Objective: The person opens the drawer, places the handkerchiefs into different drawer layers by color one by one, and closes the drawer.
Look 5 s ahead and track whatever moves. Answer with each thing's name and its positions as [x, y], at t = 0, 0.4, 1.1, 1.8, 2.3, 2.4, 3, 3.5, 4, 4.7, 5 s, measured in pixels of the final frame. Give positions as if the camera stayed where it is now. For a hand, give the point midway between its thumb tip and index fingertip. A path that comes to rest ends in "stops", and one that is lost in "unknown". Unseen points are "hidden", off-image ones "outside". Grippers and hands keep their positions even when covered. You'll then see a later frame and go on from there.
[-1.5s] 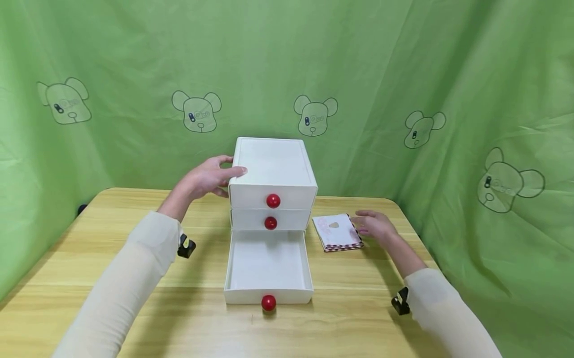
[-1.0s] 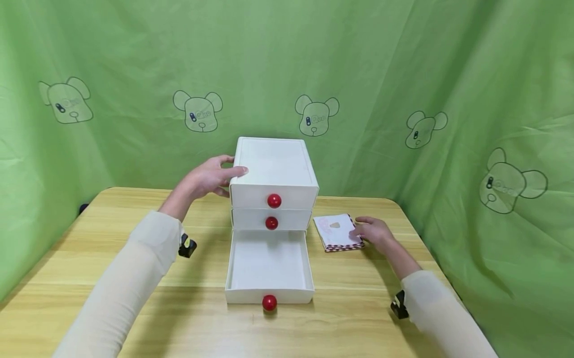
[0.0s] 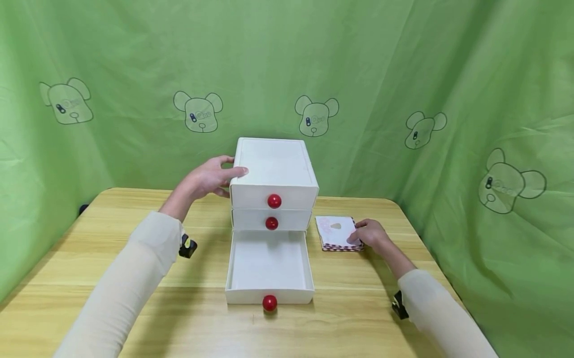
white handkerchief with red checkered trim: [339, 234] [340, 233] [340, 235] [340, 233] [341, 235] [338, 236] [328, 244] [308, 245] [293, 248] [276, 254] [270, 257]
right hand: [365, 232] [365, 235] [366, 230] [366, 220] [362, 218] [360, 217] [347, 221] [330, 223] [315, 228] [301, 235] [296, 237]

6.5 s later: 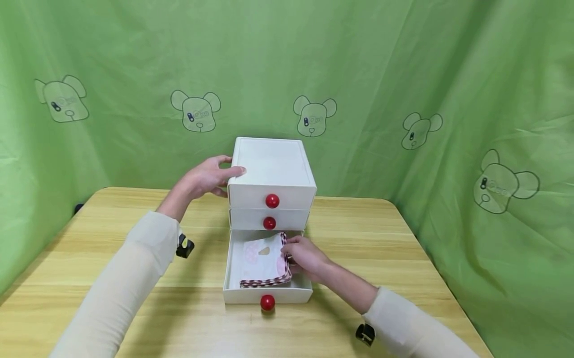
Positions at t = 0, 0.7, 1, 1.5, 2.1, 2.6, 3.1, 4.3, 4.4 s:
white drawer with red knob: [267, 274] [267, 274] [267, 274] [267, 274] [267, 274] [268, 275] [268, 275] [267, 259] [267, 258]
right hand: [297, 245] [303, 242] [298, 245] [288, 272] [289, 304] [281, 308] [281, 305] [280, 272] [279, 270]

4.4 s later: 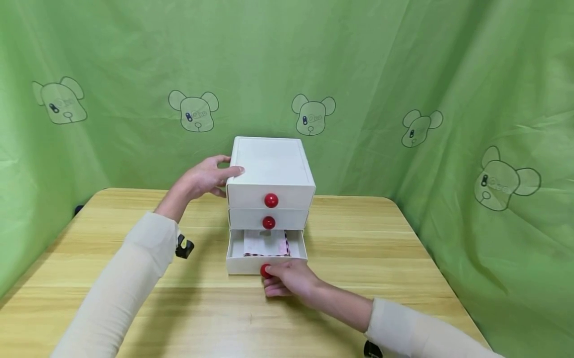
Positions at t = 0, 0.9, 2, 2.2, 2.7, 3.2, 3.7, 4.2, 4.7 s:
white drawer with red knob: [266, 258] [268, 245] [267, 239] stops
right hand: [279, 270] [280, 248] [280, 241] [280, 240] [280, 240] [280, 240] [280, 239] [281, 239] [284, 243]

